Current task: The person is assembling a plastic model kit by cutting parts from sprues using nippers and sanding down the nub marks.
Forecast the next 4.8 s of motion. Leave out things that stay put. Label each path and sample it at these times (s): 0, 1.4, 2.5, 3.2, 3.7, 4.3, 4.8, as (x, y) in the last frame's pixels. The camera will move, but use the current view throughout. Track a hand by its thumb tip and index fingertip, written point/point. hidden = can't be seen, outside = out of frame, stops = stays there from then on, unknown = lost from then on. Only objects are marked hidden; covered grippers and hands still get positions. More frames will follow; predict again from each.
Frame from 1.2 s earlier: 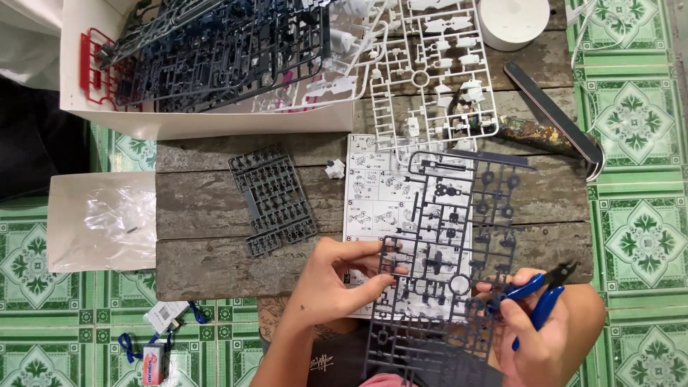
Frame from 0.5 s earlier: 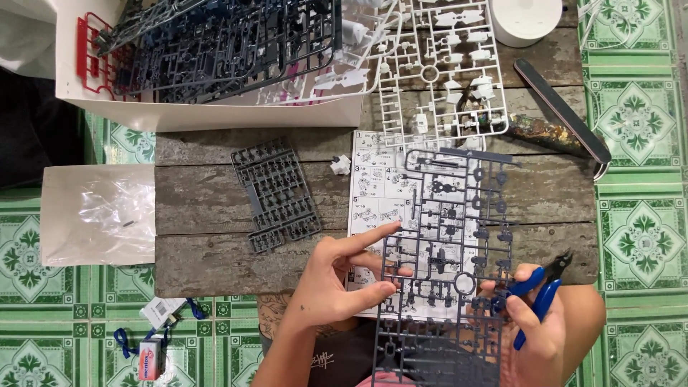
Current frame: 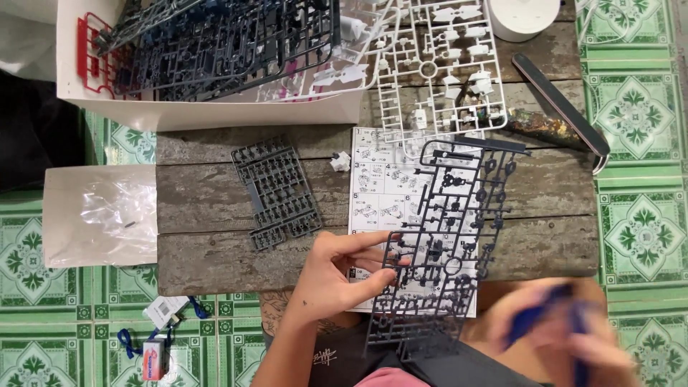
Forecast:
large dark gray sprue: (436, 249) (451, 240) (450, 238) (449, 273) (444, 272) stops
blue-handled nippers: (554, 317) (441, 305) (431, 302) (469, 283) (459, 284) stops
left hand: (393, 272)/(393, 234) (391, 269)/(396, 235) (388, 264)/(396, 233) (382, 261)/(398, 250) stops
right hand: (571, 343)/(522, 304) (436, 299)/(407, 304) (426, 293)/(407, 307) (454, 298)/(456, 281) (444, 297)/(472, 304) (440, 293)/(478, 309) (440, 292)/(482, 302)

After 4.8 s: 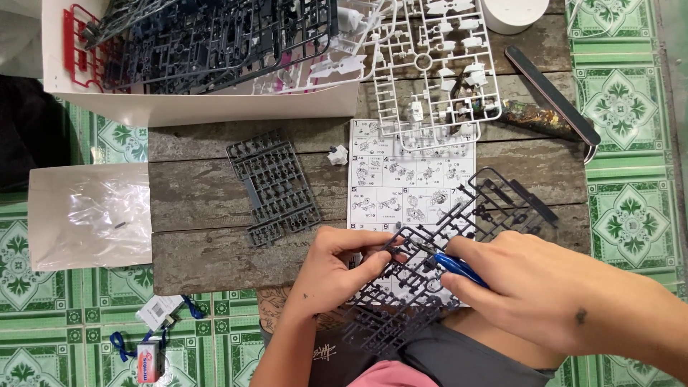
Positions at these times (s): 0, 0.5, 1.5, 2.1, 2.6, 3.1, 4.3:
large dark gray sprue: (443, 258) (441, 248) (436, 218) (431, 214) (430, 211) (427, 212) (193, 248)
blue-handled nippers: (457, 267) (507, 263) (514, 199) stops
small dark gray model part: hidden hidden (389, 239) (388, 236) (380, 237) (380, 234) (453, 246)
left hand: (387, 251)/(400, 241) (378, 247)/(391, 228) (381, 240)/(384, 224) (384, 243)/(381, 220) (382, 244)/(378, 224) (382, 238)/(379, 217) (133, 269)/(133, 256)
right hand: (441, 280)/(483, 288) (491, 285)/(480, 267) (396, 241)/(405, 227) (396, 233)/(401, 222) (394, 229)/(395, 229) (388, 231)/(386, 224) (452, 250)/(456, 244)

